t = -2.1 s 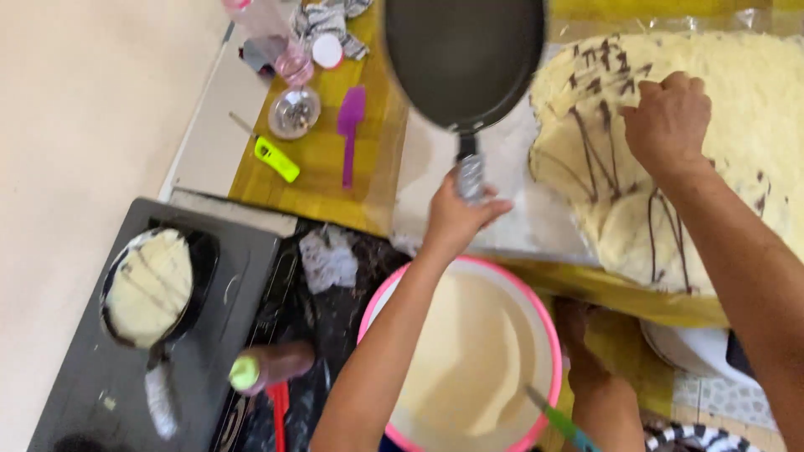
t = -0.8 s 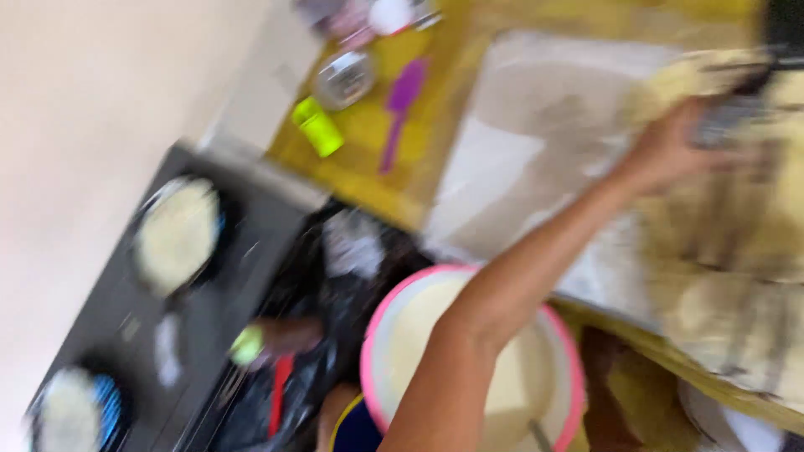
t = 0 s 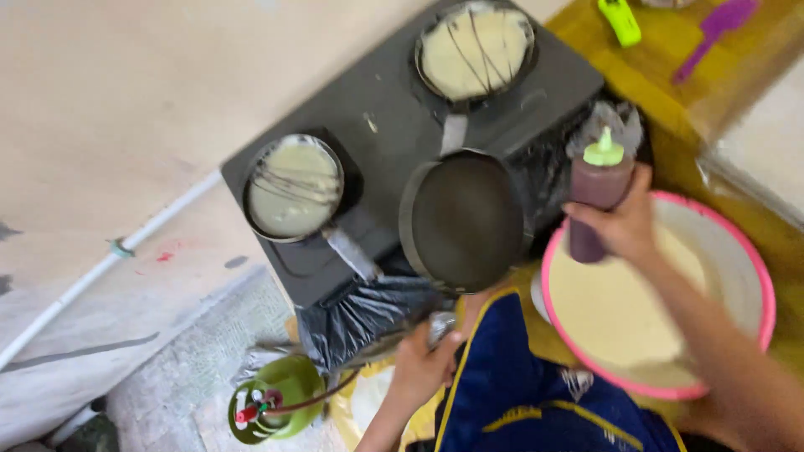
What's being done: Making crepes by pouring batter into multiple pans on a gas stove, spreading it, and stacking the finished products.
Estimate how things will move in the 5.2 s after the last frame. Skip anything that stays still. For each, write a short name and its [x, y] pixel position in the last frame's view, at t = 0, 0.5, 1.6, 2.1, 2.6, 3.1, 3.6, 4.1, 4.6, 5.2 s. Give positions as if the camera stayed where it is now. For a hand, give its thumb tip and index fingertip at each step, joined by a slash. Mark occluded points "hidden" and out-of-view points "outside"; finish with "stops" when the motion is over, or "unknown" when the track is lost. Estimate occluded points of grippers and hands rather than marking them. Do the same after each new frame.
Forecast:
black crepe pan with wrapped handle: [462, 223] [633, 315] [423, 216] [597, 275] [614, 255] [639, 245] [612, 238] [707, 262] [721, 316] [776, 325]
chocolate squeeze bottle with green cap: [595, 198] [739, 416] [524, 177] stops
ladle with green handle: [731, 377] [731, 377] [731, 377] [711, 351] [777, 372] [764, 320] outside outside outside outside
left hand: [459, 334]/[446, 352] [574, 390]/[555, 399] [441, 363]/[434, 358] [544, 347]/[521, 353] [545, 304]/[515, 298] [582, 287]/[567, 311] [563, 319]/[571, 340] [623, 298]/[610, 328] [644, 350]/[611, 358] [647, 387]/[632, 399]
right hand: [569, 209]/[620, 169] [664, 426]/[709, 390] [521, 220]/[559, 177] [749, 376]/[742, 380] outside outside outside outside outside outside

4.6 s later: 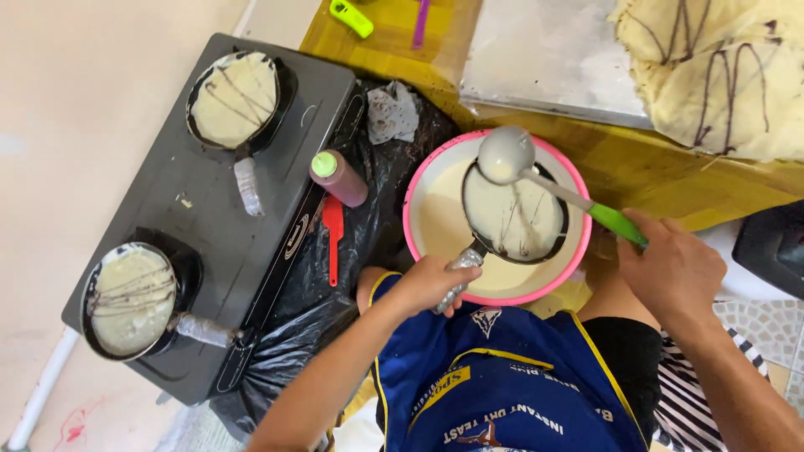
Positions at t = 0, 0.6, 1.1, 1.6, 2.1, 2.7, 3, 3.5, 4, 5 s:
black crepe pan with wrapped handle: [515, 212] [554, 197] [543, 191] [476, 186] [456, 191] [259, 225] [188, 256] [82, 272] [213, 105] [242, 104]
black crepe pan with wrapped handle: [234, 100] [234, 100] [234, 100] [234, 100] [234, 100] [234, 100] [234, 100] [231, 102] outside outside
ladle with green handle: [565, 195] [578, 170] [619, 189] [629, 193] [555, 223] [567, 271] [563, 274] [580, 275] stops
crepe with chocolate zigzag: [235, 99] [235, 99] [235, 99] [235, 99] [235, 99] [235, 99] [235, 99] [233, 100] outside [601, 29]
left hand: [480, 270]/[463, 291] [501, 299]/[499, 315] [494, 296]/[485, 304] [443, 276]/[435, 283] [438, 309]/[427, 300] [322, 358]/[329, 356] [261, 377]/[287, 367] [207, 329]/[219, 345] [261, 162]/[270, 179] [312, 285]/[295, 294]
right hand: [623, 239]/[631, 210] [679, 223]/[652, 196] [727, 264]/[714, 235] [691, 255]/[695, 225] [588, 249]/[588, 245] [563, 274]/[605, 284] [566, 286]/[614, 311] [240, 182]/[255, 196] [366, 87]/[355, 94] [773, 103]/[795, 58]

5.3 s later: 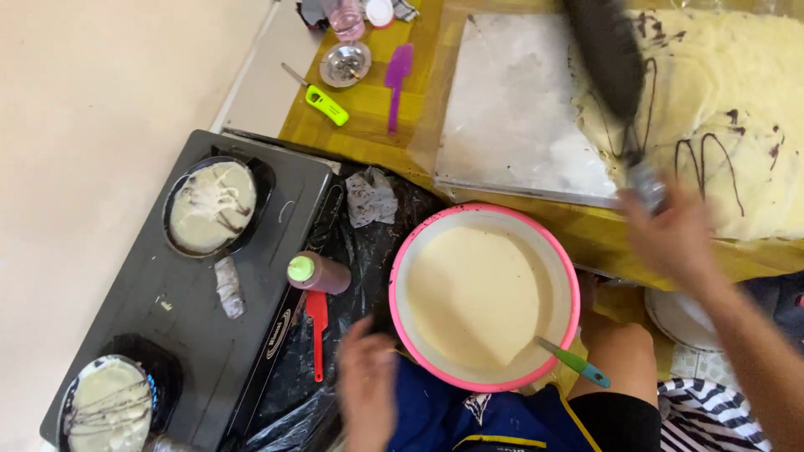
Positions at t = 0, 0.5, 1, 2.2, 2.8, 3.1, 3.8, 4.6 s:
black crepe pan with wrapped handle: [605, 53] [139, 424] [304, 367] [200, 388] [371, 330] [469, 338] [367, 364] [435, 316]
chocolate squeeze bottle with green cap: [318, 272] [318, 272] [390, 302] [359, 260] [324, 261] stops
ladle with green handle: [569, 359] [569, 359] [569, 359] [569, 359] [569, 359] [569, 359] [545, 344] [559, 315]
left hand: [389, 352]/[370, 323] outside outside outside outside outside outside [415, 370]/[409, 386]
right hand: [622, 193]/[630, 179] [332, 316]/[356, 265] [373, 331]/[391, 274] [339, 287]/[355, 240] [452, 272]/[451, 271] [783, 412]/[791, 412] [582, 369]/[578, 370] [632, 366]/[630, 326]

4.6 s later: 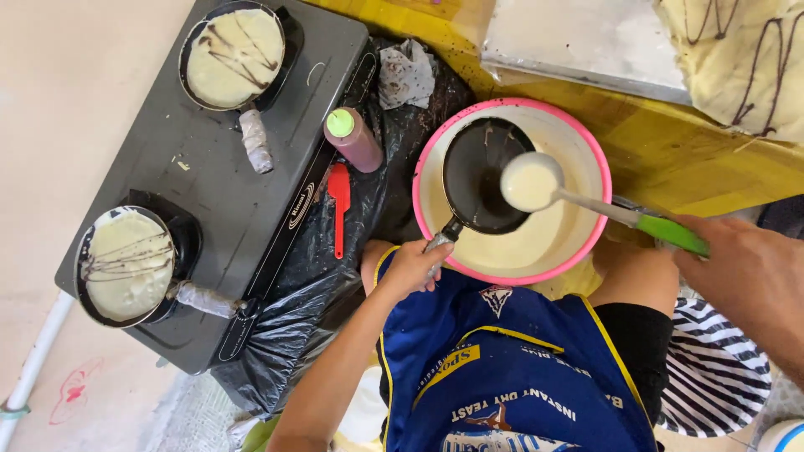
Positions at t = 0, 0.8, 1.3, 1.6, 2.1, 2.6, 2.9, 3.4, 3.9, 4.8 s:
black crepe pan with wrapped handle: [490, 177] [483, 166] [551, 159] [563, 206] [588, 186] [502, 188] [470, 179] [491, 164] [495, 161] [497, 167]
ladle with green handle: [603, 208] [584, 161] [600, 181] [606, 203] [661, 182] [662, 172] [577, 197] [520, 185] [493, 241] [518, 196]
left hand: [451, 245]/[441, 262] [458, 264]/[470, 281] [494, 228]/[498, 255] [520, 248]/[502, 272] [524, 288]/[516, 301] [469, 279]/[453, 291] [423, 271]/[400, 276] [423, 255]/[403, 259] [434, 256]/[413, 267] [443, 266]/[420, 272]
right hand: [680, 251]/[685, 214] [684, 208]/[655, 181] [685, 240]/[679, 199] [678, 256]/[683, 221] [750, 267]/[759, 217] [704, 225]/[741, 211] [618, 228]/[617, 237] [526, 207]/[531, 200] [534, 281]/[523, 262] [544, 220]/[535, 204]

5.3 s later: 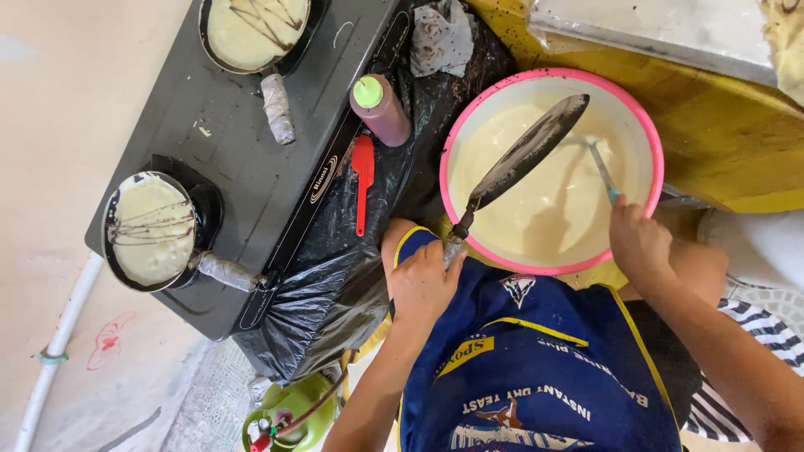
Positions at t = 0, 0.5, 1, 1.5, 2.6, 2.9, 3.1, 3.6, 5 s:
black crepe pan with wrapped handle: [529, 152] [542, 156] [542, 156] [539, 157] [497, 152] [501, 166] [495, 161] [182, 203] [150, 229]
black crepe pan with wrapped handle: [149, 231] [149, 231] [149, 231] [149, 231] [149, 231] [149, 231] [149, 231] [149, 231] [452, 89]
ladle with green handle: [601, 168] [605, 237] [584, 208] [581, 160] [583, 248] [591, 258] [591, 257] [597, 259] hidden
crepe with chocolate zigzag: [152, 230] [152, 230] [152, 230] [152, 230] [152, 230] [152, 230] [152, 230] [152, 230] [422, 93]
left hand: [464, 252]/[437, 261] [473, 254]/[445, 263] [475, 251]/[446, 263] [471, 253]/[445, 262] [462, 264]/[460, 280] [460, 287]/[463, 302] [454, 293]/[456, 307] [251, 380]/[285, 373] [214, 292]/[224, 290]
right hand: [626, 221]/[622, 196] [632, 287]/[626, 271] [601, 245]/[601, 241] [598, 199]/[597, 186] [616, 271]/[624, 282] [587, 265]/[605, 264] [607, 286]/[587, 247] [604, 281]/[628, 244] [564, 216]/[524, 206]

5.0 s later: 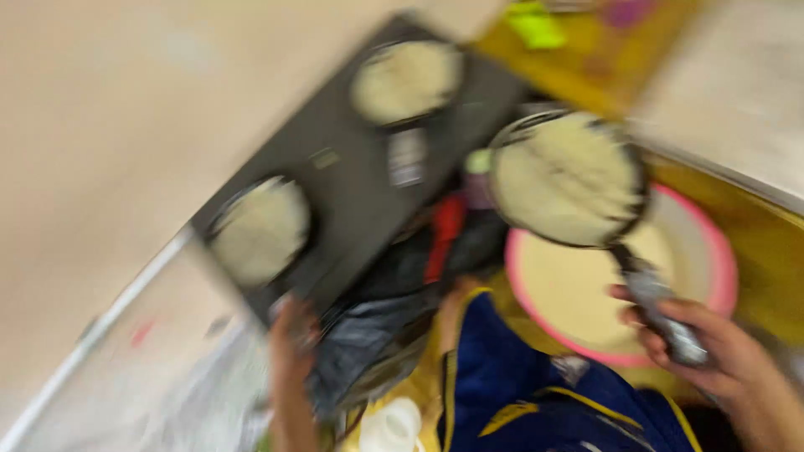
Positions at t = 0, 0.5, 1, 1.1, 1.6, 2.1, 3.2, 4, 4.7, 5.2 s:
black crepe pan with wrapped handle: [569, 178] outside outside outside [299, 258] [506, 269] [403, 241] [556, 273] [612, 259] [578, 237]
chocolate squeeze bottle with green cap: [479, 178] [479, 178] [479, 178] [479, 178] [479, 178] [599, 254] [534, 198] [488, 187] stops
ladle with green handle: hidden [682, 382] [682, 382] [682, 382] [682, 382] [682, 382] [682, 382] [677, 340] [721, 313] [735, 262]
crepe with chocolate zigzag: [569, 177] [728, 171] outside stops
right hand: [665, 309]/[618, 293] outside outside outside [488, 230]/[519, 196] [554, 261]/[582, 227] [519, 214]/[543, 175] [718, 373]/[714, 377] outside/[799, 344] [798, 333]/[802, 298]

